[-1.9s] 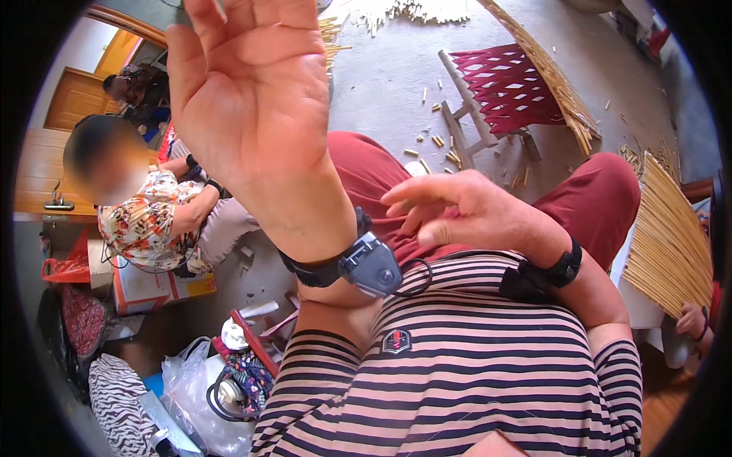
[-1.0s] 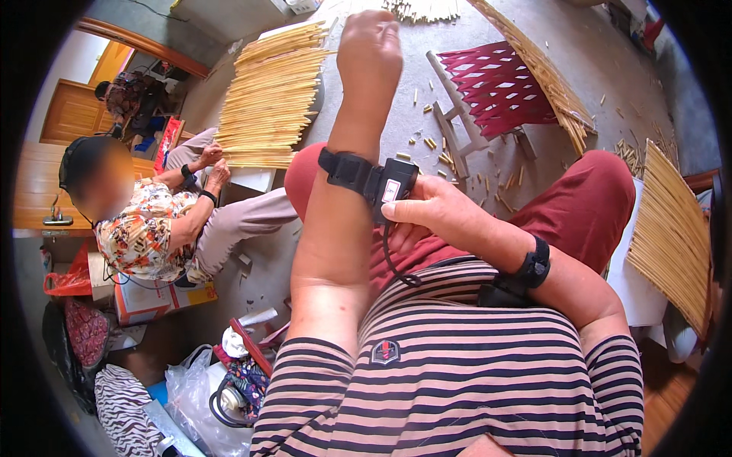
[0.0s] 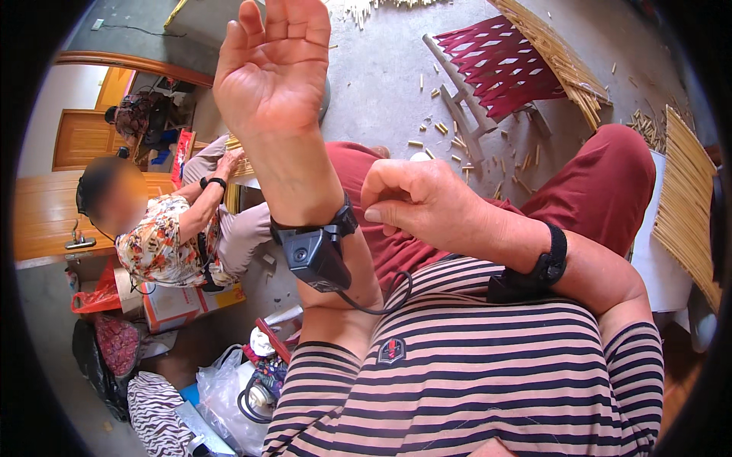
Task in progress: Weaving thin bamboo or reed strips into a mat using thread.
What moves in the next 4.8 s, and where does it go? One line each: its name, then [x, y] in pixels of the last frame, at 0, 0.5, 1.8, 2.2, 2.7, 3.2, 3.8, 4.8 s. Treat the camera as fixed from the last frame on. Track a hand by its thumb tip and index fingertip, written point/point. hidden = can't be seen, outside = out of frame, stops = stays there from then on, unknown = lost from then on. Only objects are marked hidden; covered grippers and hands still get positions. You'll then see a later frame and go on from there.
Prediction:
woven reed mat: [557, 57] [557, 57] [557, 57] [557, 57] [562, 45] [496, 52] stops
white thread with needle: hidden hidden [561, 59] [561, 59] [561, 59] [561, 59] [622, 79] [713, 254]
left hand: [235, 19]/[243, 5] [271, 32]/[278, 21] [322, 13]/[334, 1] [515, 42]/[504, 55] [524, 46]/[532, 43] [394, 105]/[404, 103] [393, 98]/[378, 80] [650, 285]/[689, 261]
right hand: [373, 207]/[373, 203] [365, 213]/[376, 200] [392, 193]/[407, 194] [545, 155]/[551, 148] [556, 159]/[558, 151] [570, 143]/[574, 154] [612, 78]/[605, 84] unknown

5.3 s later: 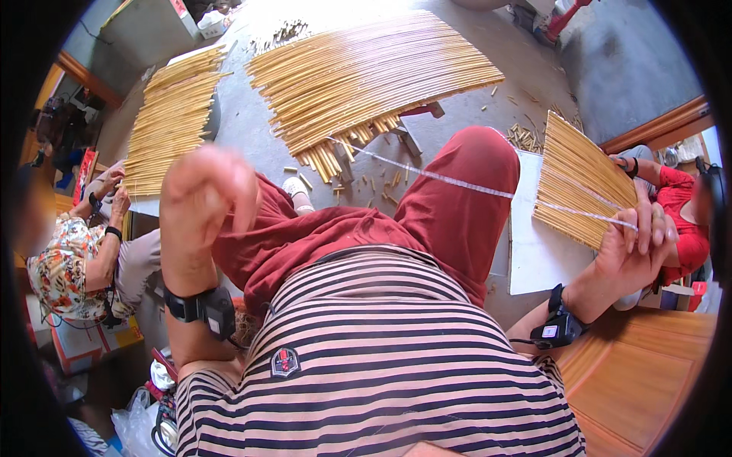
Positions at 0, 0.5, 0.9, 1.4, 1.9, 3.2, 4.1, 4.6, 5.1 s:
woven reed mat: [366, 80] [366, 80] [366, 80] [366, 80] [366, 80] [363, 93] [367, 99] stops
white thread with needle: [503, 194] [455, 281] [325, 135] [334, 185] [496, 153] [353, 100] [351, 104] stops
left hand: [209, 200]/[243, 181] [358, 319]/[393, 278] [106, 157]/[120, 157] [88, 156]/[103, 157] outside [315, 143]/[324, 142] stops
right hand: [675, 224]/[670, 237] [652, 257]/[625, 273] [567, 178]/[563, 184] [566, 230]/[560, 222] [564, 132]/[552, 126] [337, 121]/[336, 117] [336, 124]/[336, 124] [340, 131]/[337, 134] [337, 127]/[338, 132]

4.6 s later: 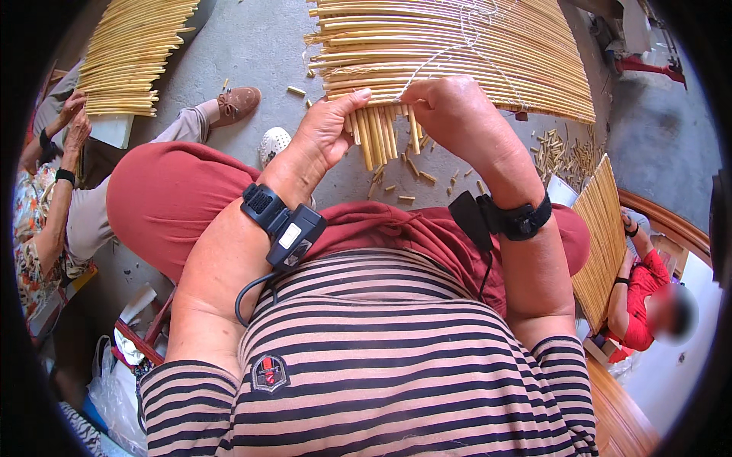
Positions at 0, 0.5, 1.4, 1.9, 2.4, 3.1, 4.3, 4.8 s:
woven reed mat: [446, 51] [441, 52] [441, 47] [439, 49] [451, 10] [443, 18] [437, 29] [434, 32]
white thread with needle: [440, 54] [438, 56] [458, 49] [469, 42] [468, 38] [481, 18] [472, 14] [471, 17]
left hand: [367, 90]/[372, 81] [364, 87]/[369, 79] [367, 87]/[372, 82] [366, 91]/[371, 84] [371, 94]/[377, 84] [393, 118]/[401, 118] [372, 107]/[375, 101] [375, 107]/[376, 96]
right hand: [419, 98]/[408, 98] [417, 91]/[412, 95] [415, 87]/[409, 87] [417, 89]/[409, 92] [404, 85]/[410, 85] [418, 79]/[421, 81] [400, 47]/[403, 50] [380, 68]/[379, 66]

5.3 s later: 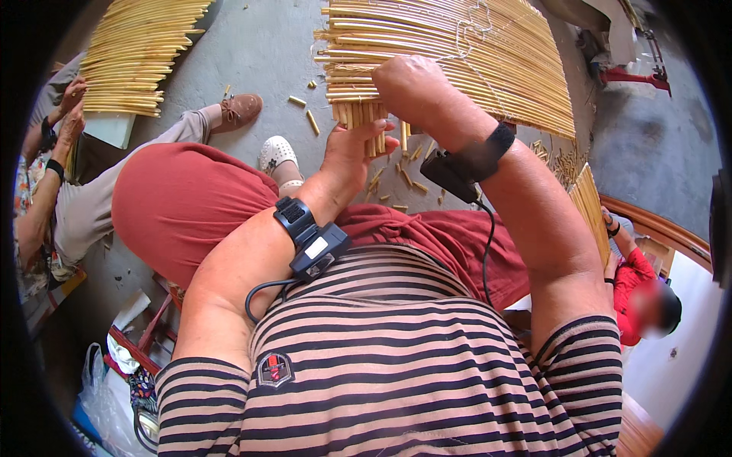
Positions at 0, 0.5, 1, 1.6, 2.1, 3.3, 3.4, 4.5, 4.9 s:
woven reed mat: [440, 55] [461, 28] [610, 62] [661, 175] [669, 153] [441, 60] [442, 60] [428, 59] [426, 61]
white thread with needle: [467, 40] [653, 232] [653, 232] [653, 232] [653, 232] [653, 232] [653, 232] [511, 147] [512, 145]
left hand: [383, 119]/[380, 107] [401, 82]/[409, 81] [561, 155]/[554, 136] [520, 173]/[521, 164] [547, 134]/[536, 123] [488, 138]/[502, 122] [488, 136]/[501, 122] [482, 137]/[486, 137] [483, 117]/[487, 114]
right hand: [390, 86]/[387, 83] [474, 104]/[482, 61] [598, 117]/[602, 114] [640, 214]/[639, 208] [641, 214]/[642, 195] [423, 129]/[423, 115] [424, 129]/[424, 115] [403, 137]/[419, 114] [420, 130]/[405, 125]

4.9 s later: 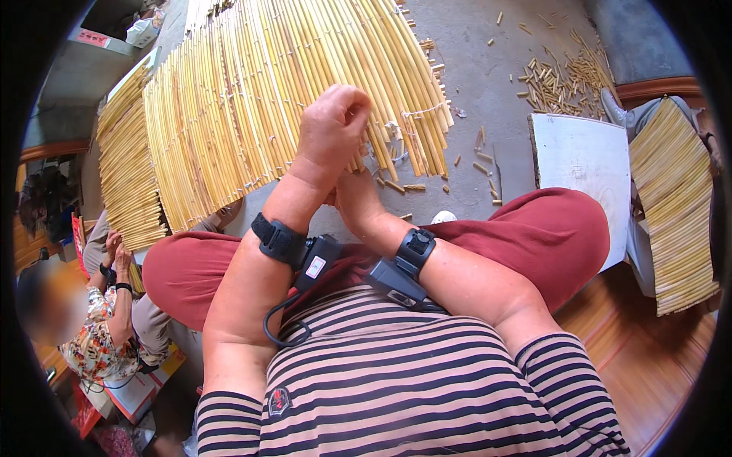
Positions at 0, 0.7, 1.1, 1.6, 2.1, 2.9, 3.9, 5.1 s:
woven reed mat: [286, 97] [287, 98] [284, 97] [283, 82] [286, 81] [285, 84] [288, 97] outside
white thread with needle: [383, 126] [378, 126] [375, 129] [375, 129] [374, 124] [367, 122] [365, 133] [365, 133]
left hand: [364, 107]/[364, 101] [365, 109]/[365, 106] [348, 96]/[345, 84] [355, 121]/[353, 117] [350, 105]/[353, 102] [351, 107]/[348, 108] [336, 151]/[349, 124] [233, 34]/outside
right hand: [322, 162]/[318, 160] [319, 174]/[320, 168] [321, 159]/[314, 153] [302, 179]/[304, 158] [323, 150]/[312, 155] [319, 152]/[312, 155] [418, 121]/[401, 116] [495, 61]/[510, 37]

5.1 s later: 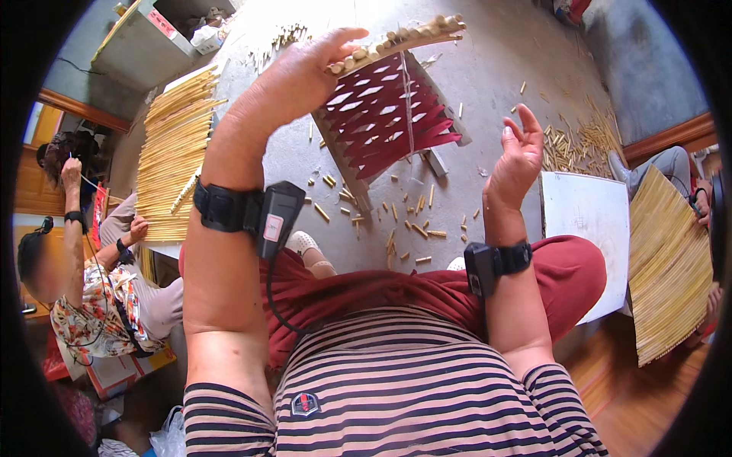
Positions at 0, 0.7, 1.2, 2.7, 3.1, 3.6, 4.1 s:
woven reed mat: [372, 51] [367, 53] [332, 81] [312, 66] [320, 71] [354, 78] [363, 126]
white thread with needle: [407, 103] [406, 106] [406, 122] [347, 121] [333, 110] [360, 150] [380, 181]
left hand: [339, 77]/[370, 35] [333, 80]/[357, 35] [341, 105]/[364, 44] [291, 139]/[286, 112] [302, 159]/[292, 117] [334, 151]/[345, 124] [329, 206]/[318, 196]
right hand: [513, 130]/[525, 111] [394, 57]/[401, 54] [403, 75]/[404, 70] [387, 144]/[374, 123] [338, 126]/[329, 124] [396, 128]/[383, 127] [410, 192]/[395, 204]

